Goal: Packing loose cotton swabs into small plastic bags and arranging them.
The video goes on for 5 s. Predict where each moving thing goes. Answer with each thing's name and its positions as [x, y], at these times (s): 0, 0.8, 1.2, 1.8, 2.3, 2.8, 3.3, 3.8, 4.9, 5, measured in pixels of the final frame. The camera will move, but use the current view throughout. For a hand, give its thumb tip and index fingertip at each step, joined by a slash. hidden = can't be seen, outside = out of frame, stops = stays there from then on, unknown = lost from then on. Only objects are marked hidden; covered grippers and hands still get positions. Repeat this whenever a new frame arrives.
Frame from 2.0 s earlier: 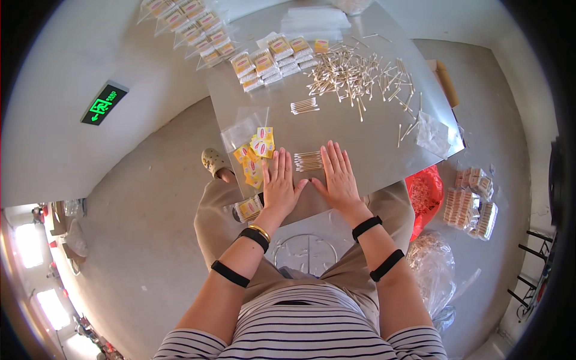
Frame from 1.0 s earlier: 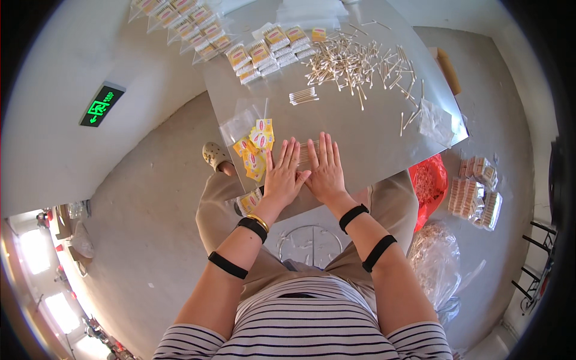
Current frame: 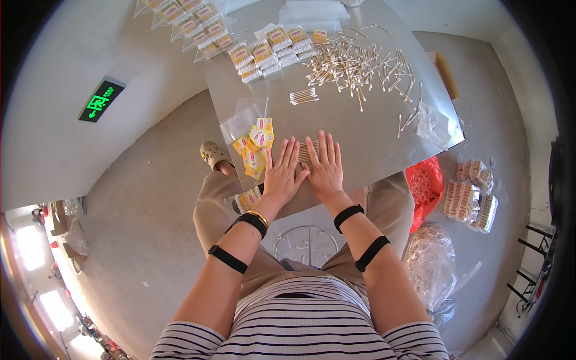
small clear plastic bag with yellow label: [248, 199] [255, 195] [256, 196] [257, 197] [258, 196] [260, 196] [261, 197] [262, 197] [251, 196] [254, 197]
bunch of wooden cotton swabs: [305, 153] [282, 185] [272, 190] [266, 193] [265, 193] [262, 195] [264, 195] [262, 197] [253, 195] [255, 196]
right hand: [302, 164]/[307, 138] [284, 196]/[280, 171] [274, 202]/[270, 175] [267, 204]/[274, 172] [272, 209]/[279, 172] [270, 201]/[276, 166] [271, 212]/[274, 174] [265, 210]/[270, 174] [275, 198]/[266, 185] [279, 196]/[271, 185]

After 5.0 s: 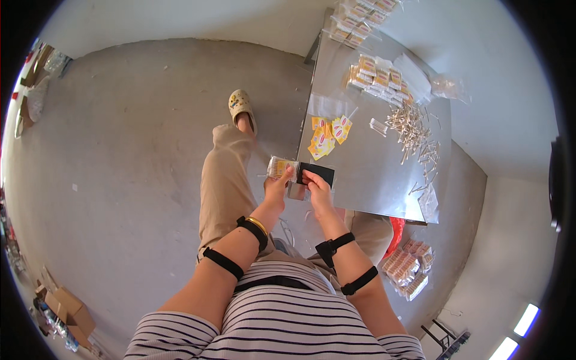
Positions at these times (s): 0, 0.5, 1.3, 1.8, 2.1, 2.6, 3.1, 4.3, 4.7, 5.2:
small clear plastic bag with yellow label: [282, 168] [280, 165] [304, 165] [370, 229] [382, 242] [374, 213] [352, 190] [358, 195] [372, 203] [373, 219]
bunch of wooden cotton swabs: [281, 168] [279, 165] [304, 165] [370, 229] [382, 242] [374, 214] hidden [358, 196] [372, 203] [373, 219]
left hand: [291, 168]/[287, 167] [289, 164]/[287, 164] [293, 168]/[304, 154] [360, 234]/[370, 225] [375, 249]/[387, 241] [368, 209]/[371, 206] [352, 185]/[346, 184] [356, 201]/[371, 182] [362, 206]/[376, 180] [360, 224]/[364, 215]
right hand: [306, 182]/[302, 168] [298, 177]/[293, 168] [329, 177]/[331, 180] [382, 239]/[391, 235] [386, 250]/[392, 245] [383, 214]/[384, 211] [358, 189]/[359, 190] [367, 195]/[367, 197] [378, 211]/[379, 202] [379, 229]/[382, 218]

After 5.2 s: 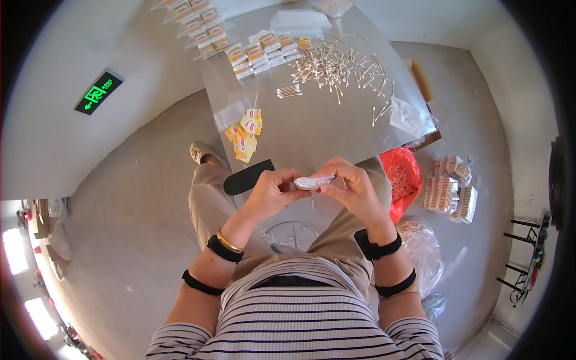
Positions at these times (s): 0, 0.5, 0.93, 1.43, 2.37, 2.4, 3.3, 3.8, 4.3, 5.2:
small clear plastic bag with yellow label: [312, 183] [306, 186] [304, 173] [300, 165] [298, 165] [299, 164] [294, 194] [315, 244] [316, 250] [321, 253]
bunch of wooden cotton swabs: [312, 183] [306, 186] [304, 173] hidden hidden hidden [293, 193] [315, 244] [316, 250] [322, 254]
left hand: [307, 195]/[307, 184] [303, 197]/[303, 186] [295, 179]/[295, 172] [298, 165]/[294, 166] [299, 160]/[288, 155] [299, 161]/[289, 155] [302, 197]/[305, 182] [326, 258]/[336, 242] [327, 262]/[339, 253] [321, 267]/[311, 253]
right hand: [320, 190]/[314, 178] [314, 195]/[308, 180] [310, 183]/[307, 170] [306, 165]/[311, 165] [306, 160]/[312, 159] [306, 161]/[312, 159] [315, 211]/[322, 200] [309, 239]/[300, 225] [311, 231]/[301, 224] [305, 232]/[289, 223]

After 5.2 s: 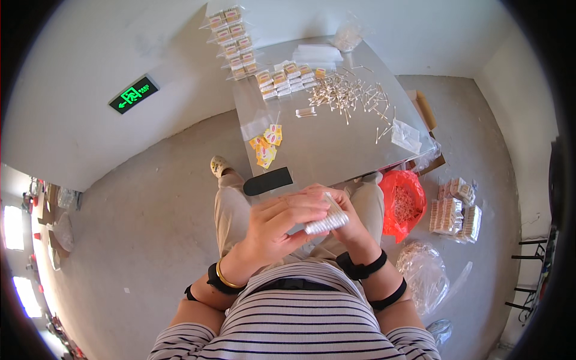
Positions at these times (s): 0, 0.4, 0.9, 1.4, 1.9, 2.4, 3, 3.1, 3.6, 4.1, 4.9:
small clear plastic bag with yellow label: [328, 219] [323, 221] [309, 223] [297, 219] [285, 201] [282, 209] [293, 213] [295, 212] [305, 223] [307, 218] [285, 182]
bunch of wooden cotton swabs: [328, 220] [323, 222] [309, 223] [297, 219] [285, 201] [282, 209] [293, 213] [295, 212] [305, 223] [307, 218] [283, 182]
left hand: [327, 228]/[319, 203] [319, 226]/[313, 213] [325, 224]/[329, 204] [316, 220]/[317, 205] [291, 203]/[291, 183] [303, 219]/[301, 197] [304, 219]/[307, 194] [305, 218]/[308, 192] [305, 229]/[316, 206] [310, 222]/[311, 193] [286, 186]/[284, 173]
right hand: [314, 206]/[301, 198] [312, 217]/[301, 212] [303, 210]/[294, 203] [307, 220]/[295, 216] [313, 223]/[305, 222] [312, 215]/[314, 203] [314, 215]/[319, 205] [314, 214]/[318, 204] [317, 225]/[327, 203] [330, 217]/[332, 197] [306, 196]/[300, 192]

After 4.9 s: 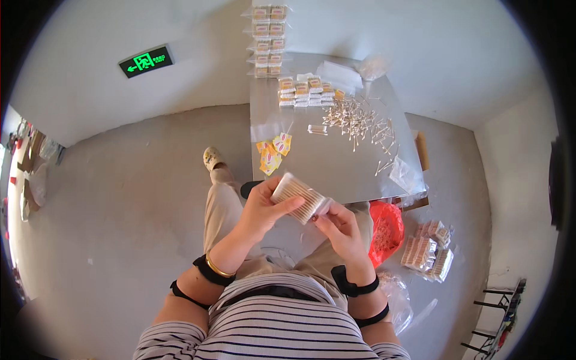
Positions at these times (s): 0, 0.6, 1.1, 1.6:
small clear plastic bag with yellow label: [300, 199] [306, 181] [303, 163] [292, 138]
bunch of wooden cotton swabs: [298, 198] [305, 183] [302, 165] [292, 140]
left hand: [302, 204]/[302, 189] [294, 187]/[296, 179] [288, 163]/[305, 168] [292, 138]/[291, 137]
right hand: [316, 216]/[311, 211] [329, 171]/[326, 177] [310, 162]/[297, 163] [308, 156]/[305, 157]

